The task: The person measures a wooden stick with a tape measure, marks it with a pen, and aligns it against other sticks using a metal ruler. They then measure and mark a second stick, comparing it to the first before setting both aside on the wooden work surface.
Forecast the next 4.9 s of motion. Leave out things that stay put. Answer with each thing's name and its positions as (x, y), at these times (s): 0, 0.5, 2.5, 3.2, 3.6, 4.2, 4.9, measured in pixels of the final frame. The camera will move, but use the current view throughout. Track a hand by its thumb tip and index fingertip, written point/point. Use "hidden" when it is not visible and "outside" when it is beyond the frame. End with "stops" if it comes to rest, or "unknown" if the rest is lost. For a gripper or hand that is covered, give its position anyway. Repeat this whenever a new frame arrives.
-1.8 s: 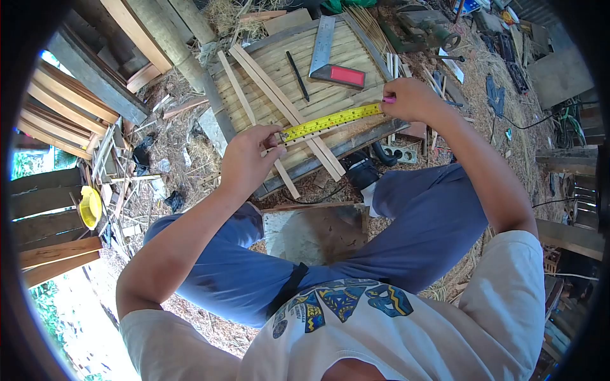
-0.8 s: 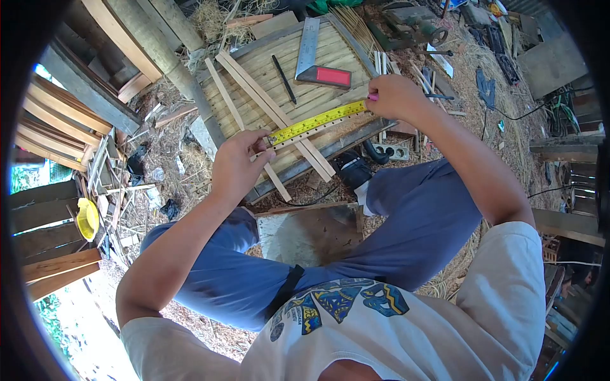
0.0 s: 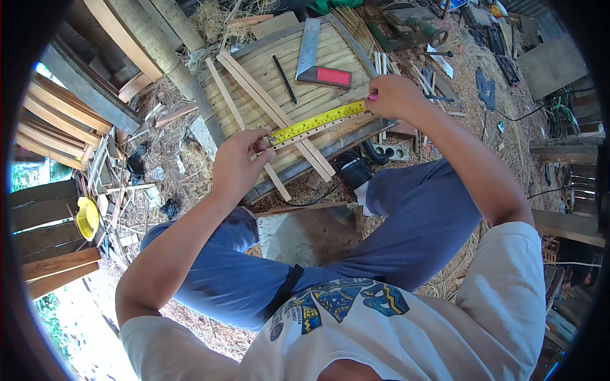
yellow tape measure: (323, 118) (323, 118) (323, 119) (326, 117) (329, 91) (334, 43) (325, 49)
thin wooden stick with drilled holes: (311, 132) (310, 133) (311, 133) (310, 133) (286, 124) (219, 94) (232, 113)
left hand: (271, 155)/(266, 133) (271, 156)/(266, 133) (270, 156)/(266, 134) (270, 155)/(266, 132) (261, 149)/(256, 132) (225, 108)/(223, 108) (242, 112)/(250, 114)
right hand: (372, 103)/(377, 100) (372, 103)/(377, 100) (371, 103)/(377, 99) (374, 101)/(378, 96) (382, 85)/(388, 78) (384, 66)/(390, 67) (378, 70)/(383, 72)

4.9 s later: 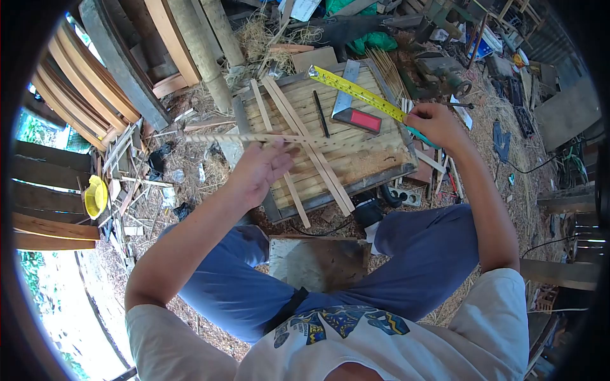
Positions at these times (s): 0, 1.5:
yellow tape measure: (363, 94) (358, 148)
thin wooden stick with drilled holes: (273, 138) (334, 163)
left hand: (283, 140)/(289, 143) (295, 176)/(294, 167)
right hand: (407, 121)/(410, 122) (405, 141)/(410, 138)

